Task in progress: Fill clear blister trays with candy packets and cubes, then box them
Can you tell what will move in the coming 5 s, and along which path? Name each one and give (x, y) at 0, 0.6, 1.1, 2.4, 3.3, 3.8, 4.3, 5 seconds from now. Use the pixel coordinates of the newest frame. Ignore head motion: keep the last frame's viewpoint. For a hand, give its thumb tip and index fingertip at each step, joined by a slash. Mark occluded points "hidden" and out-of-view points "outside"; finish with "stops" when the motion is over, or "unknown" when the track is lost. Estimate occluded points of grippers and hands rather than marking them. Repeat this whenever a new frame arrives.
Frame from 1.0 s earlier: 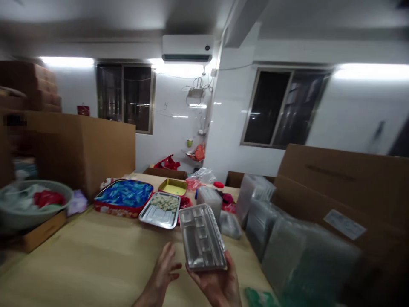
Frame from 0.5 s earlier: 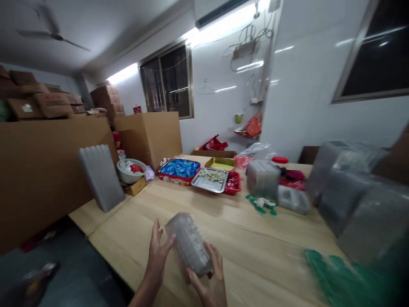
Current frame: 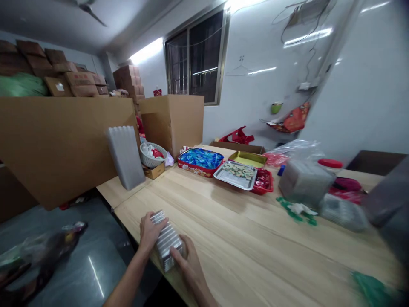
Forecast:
stack of clear blister trays: (166, 240) (163, 229) (164, 227) (161, 225) (156, 232) (155, 215) (160, 219) (168, 226)
clear blister tray: hidden hidden hidden (186, 199) (186, 199) (188, 187) (178, 169) (176, 173)
clear blister tray: hidden hidden hidden hidden (188, 227) (181, 202) (173, 180) (169, 182)
left hand: (166, 218)/(156, 213) (172, 256)/(174, 225) (174, 247)/(175, 222) (171, 241)/(173, 219) (162, 248)/(168, 224) (160, 221)/(168, 219) unknown
right hand: (175, 247)/(180, 236) (178, 234)/(179, 238) (181, 226)/(181, 231) (176, 220)/(180, 228) (197, 217)/(201, 212) (190, 205)/(189, 200) (177, 181)/(178, 181) (181, 222)/(184, 228)

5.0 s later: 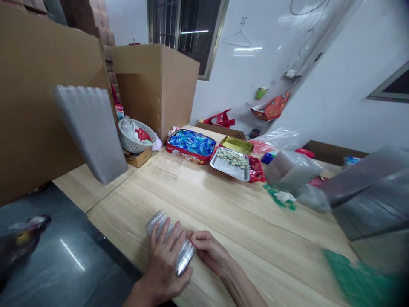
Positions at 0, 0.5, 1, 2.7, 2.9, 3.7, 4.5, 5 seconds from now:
stack of clear blister trays: (170, 242) (174, 245) (174, 244) hidden hidden (199, 256) stops
clear blister tray: hidden (187, 227) (207, 202) (197, 169) (193, 169) (199, 173) stops
clear blister tray: hidden hidden hidden hidden hidden hidden (220, 225) (232, 219)
right hand: (192, 243)/(195, 248) (202, 229)/(205, 238) (208, 237)/(208, 243) (200, 186)/(198, 179) (195, 184)/(193, 177) (226, 264)/(228, 270) (237, 225)/(237, 233) (231, 266)/(229, 271)

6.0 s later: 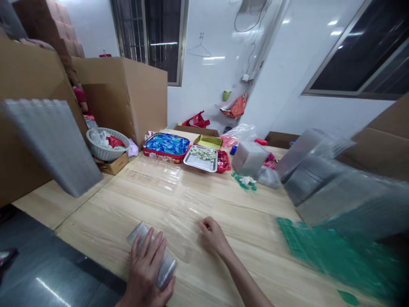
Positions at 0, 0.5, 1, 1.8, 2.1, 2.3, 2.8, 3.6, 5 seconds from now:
stack of clear blister trays: (152, 255) (150, 242) (159, 242) (174, 243) (175, 242) (180, 249) (185, 249) (180, 253) hidden
clear blister tray: (196, 205) (196, 205) (193, 175) (196, 178) stops
clear blister tray: (183, 234) (188, 218) (190, 190) (194, 190) stops
clear blister tray: hidden hidden hidden hidden hidden (197, 225) (223, 216) (223, 216) (232, 189)
left hand: (166, 268)/(168, 240) (156, 248)/(168, 240) unknown
right hand: (197, 221)/(201, 227) (203, 218)/(198, 207) (198, 193)/(193, 187) (198, 251)/(198, 257) (198, 240)/(202, 249) (213, 227)/(215, 236) (213, 245)/(212, 250) (201, 251)/(206, 264) (240, 214)/(234, 206)

